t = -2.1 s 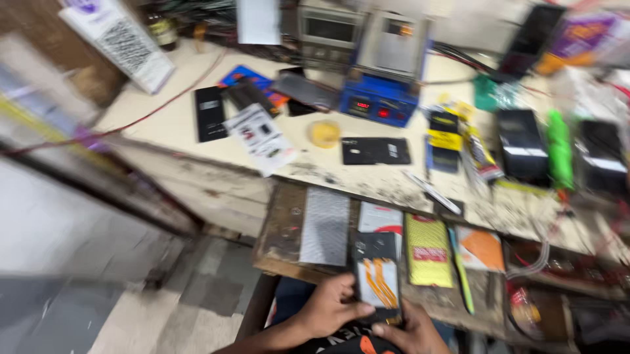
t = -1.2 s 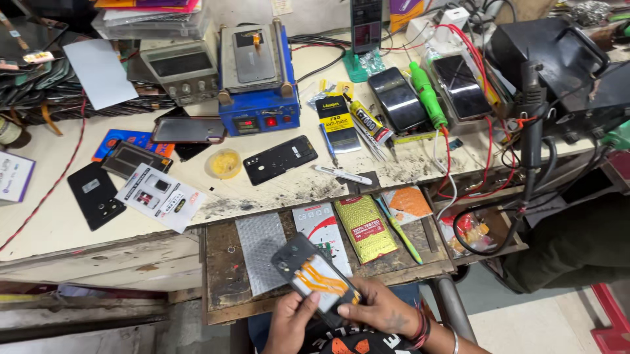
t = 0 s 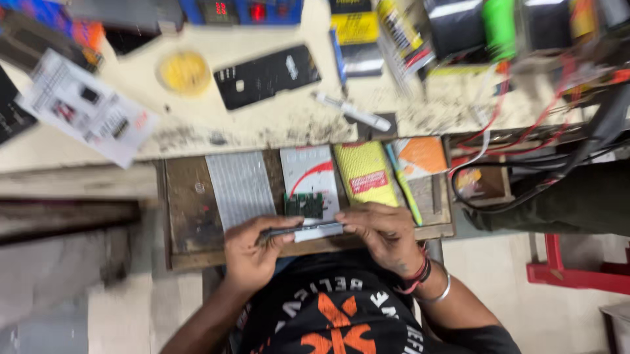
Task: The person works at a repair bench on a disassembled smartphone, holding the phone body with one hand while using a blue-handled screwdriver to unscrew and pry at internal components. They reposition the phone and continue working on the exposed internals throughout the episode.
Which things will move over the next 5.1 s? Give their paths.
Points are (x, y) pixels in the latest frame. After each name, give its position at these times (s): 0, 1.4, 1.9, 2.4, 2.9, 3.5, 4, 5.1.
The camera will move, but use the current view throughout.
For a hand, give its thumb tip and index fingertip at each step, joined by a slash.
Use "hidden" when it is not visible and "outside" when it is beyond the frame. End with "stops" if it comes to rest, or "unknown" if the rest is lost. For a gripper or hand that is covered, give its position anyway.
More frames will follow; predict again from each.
opened black smartphone with orange flex cables: (307, 231) (236, 91) (244, 82) (257, 81) (248, 86) (216, 84) (200, 108) (178, 134)
small green circuit board: (304, 205) (302, 156) (339, 134) (358, 131) (367, 157) stops
blue-handled screwdriver: (339, 59) (339, 59) (339, 59) (339, 59) (339, 59) (353, 19) (330, 17) (347, 108)
left hand: (291, 231)/(292, 221) (227, 100)/(226, 93) (224, 88)/(239, 83) (243, 94)/(250, 76) (232, 99)/(239, 76) (197, 98)/(203, 76) (182, 124)/(187, 101) (170, 107)/(168, 81)
right hand: (350, 224)/(343, 216) (272, 108)/(274, 95) (287, 76)/(294, 70) (304, 69)/(308, 54) (311, 44)/(316, 40) outside outside (200, 77)/(204, 70)

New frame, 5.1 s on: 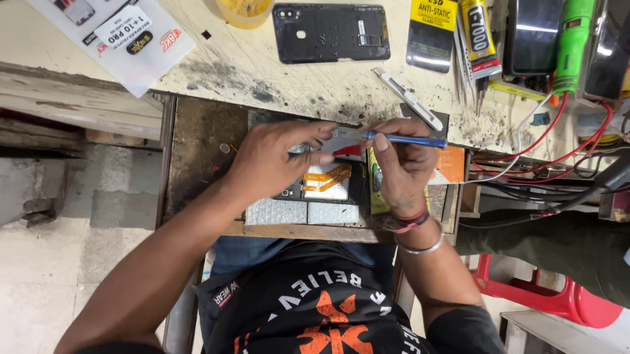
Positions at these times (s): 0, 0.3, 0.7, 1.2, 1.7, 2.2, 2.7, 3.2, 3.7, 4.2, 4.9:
blue-handled screwdriver: (399, 139) (394, 164) (390, 170) (388, 174) (388, 174) (382, 174) (390, 175) (430, 185) (401, 186) (380, 194) (367, 174)
left hand: (329, 157)/(332, 126) (340, 169)/(347, 151) (335, 162)/(331, 155) (338, 168)/(332, 161) (337, 170)/(332, 161) (337, 169)/(331, 161) (336, 175)/(335, 151) (329, 190)/(338, 164) (328, 190)/(338, 163) (328, 188)/(338, 162) (319, 179)/(329, 158)
right hand: (377, 137)/(385, 131) (383, 163)/(387, 159) (375, 166)/(378, 163) (371, 171)/(375, 169) (371, 171)/(374, 168) (365, 172)/(370, 167) (372, 172)/(377, 167) (405, 180)/(477, 175) (387, 189)/(425, 175) (378, 192)/(388, 183) (361, 183)/(371, 169)

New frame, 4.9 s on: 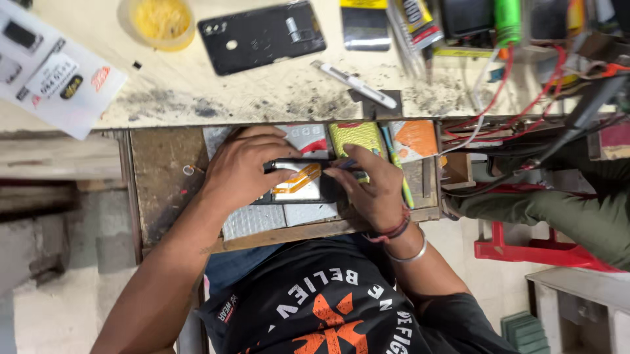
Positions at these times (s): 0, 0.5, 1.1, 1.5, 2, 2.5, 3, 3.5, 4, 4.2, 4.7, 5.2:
opened black smartphone with orange flex cables: (289, 182) (277, 190) (272, 197) (273, 186) (280, 185) (275, 185) (274, 183) stops
blue-handled screwdriver: (343, 163) (316, 173) (306, 185) (319, 168) (317, 167) (318, 165) (344, 126) (308, 24) (314, 74) (308, 120) (298, 125) (286, 123)
left hand: (291, 179)/(295, 155) (281, 182)/(283, 161) (275, 186)/(279, 169) (277, 175)/(281, 159) (282, 173)/(290, 161) (281, 171)/(291, 162) (281, 169)/(290, 161) (277, 157)/(282, 150) (269, 144)/(269, 128) (274, 149)/(265, 123) (265, 145)/(259, 134) (253, 140)/(245, 130)
right hand: (333, 173)/(339, 156) (316, 182)/(319, 158) (307, 190)/(310, 170) (313, 178)/(320, 155) (317, 176)/(322, 151) (314, 174)/(323, 146) (327, 136)/(355, 104) (284, 32)/outside (296, 83)/(332, 50) (294, 129)/(322, 100) (285, 136)/(306, 110) (276, 137)/(291, 107)

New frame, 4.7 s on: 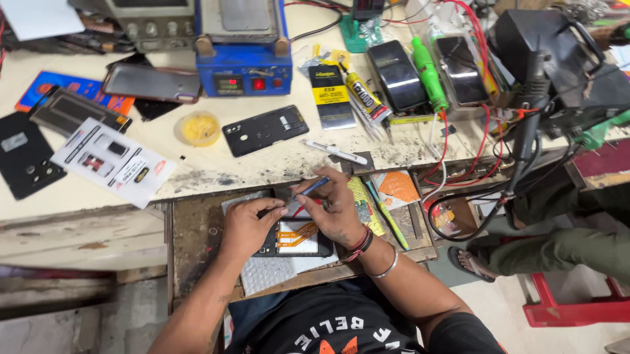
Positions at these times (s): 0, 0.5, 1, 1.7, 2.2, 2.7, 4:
blue-handled screwdriver: (311, 188) (300, 186) (299, 190) (299, 192) (302, 194) (321, 190) (312, 202)
left hand: (285, 210)/(280, 202) (274, 209)/(267, 201) (274, 210)/(267, 202) (271, 211)/(264, 202) (271, 208)/(272, 202) (283, 209)/(285, 203) (284, 202)/(284, 198)
right hand: (302, 199)/(316, 174) (293, 199)/(303, 172) (292, 202)/(299, 174) (292, 205)/(299, 178) (296, 202)/(301, 179) (311, 199)/(330, 169) (304, 213)/(316, 179)

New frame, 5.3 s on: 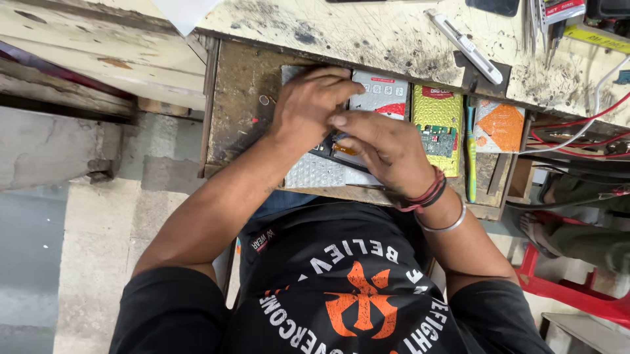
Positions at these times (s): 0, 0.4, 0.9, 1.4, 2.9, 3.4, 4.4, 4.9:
opened black smartphone with orange flex cables: (337, 146) (337, 145) (335, 142) (334, 140) (338, 139) (351, 129) stops
blue-handled screwdriver: hidden (354, 131) (352, 130) (354, 128) (355, 125) (397, 77) (388, 68) (392, 63)
left hand: (345, 101)/(359, 89) (342, 89)/(357, 82) (343, 87)/(356, 79) (343, 85)/(354, 80) (344, 80)/(354, 75) (347, 88)/(352, 72) (348, 82)/(356, 54) (348, 77)/(357, 46)
right hand: (342, 143)/(340, 121) (343, 143)/(345, 118) (341, 142)/(342, 116) (342, 141)/(349, 113) (341, 137)/(356, 101) (377, 83)/(418, 57) (372, 72)/(407, 48) (373, 69)/(407, 43)

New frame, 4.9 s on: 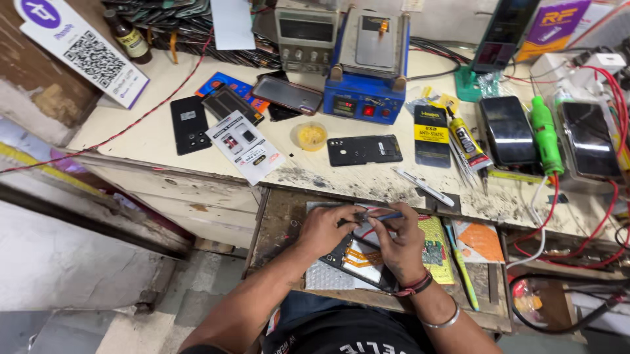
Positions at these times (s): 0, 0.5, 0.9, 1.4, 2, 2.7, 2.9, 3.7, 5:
opened black smartphone with orange flex cables: (358, 260) (358, 260) (358, 260) (354, 256) (346, 254) (344, 249) (345, 249) (349, 252) (356, 260)
blue-handled screwdriver: (386, 216) (384, 215) (397, 223) (385, 225) (356, 250) (341, 261) (340, 259) (352, 252) (393, 217)
left hand: (358, 227)/(361, 207) (358, 225)/(361, 207) (361, 230)/(367, 211) (351, 217)/(353, 208) (358, 228)/(355, 213) (356, 225)/(353, 212) (356, 224)/(353, 212) (356, 226)/(354, 213) (359, 237)/(357, 228)
right hand: (373, 221)/(393, 204) (373, 219)/(393, 203) (382, 226)/(404, 212) (374, 230)/(398, 205) (350, 261)/(358, 235) (346, 261)/(337, 255) (346, 259)/(337, 252) (357, 257)/(353, 238) (387, 216)/(410, 198)

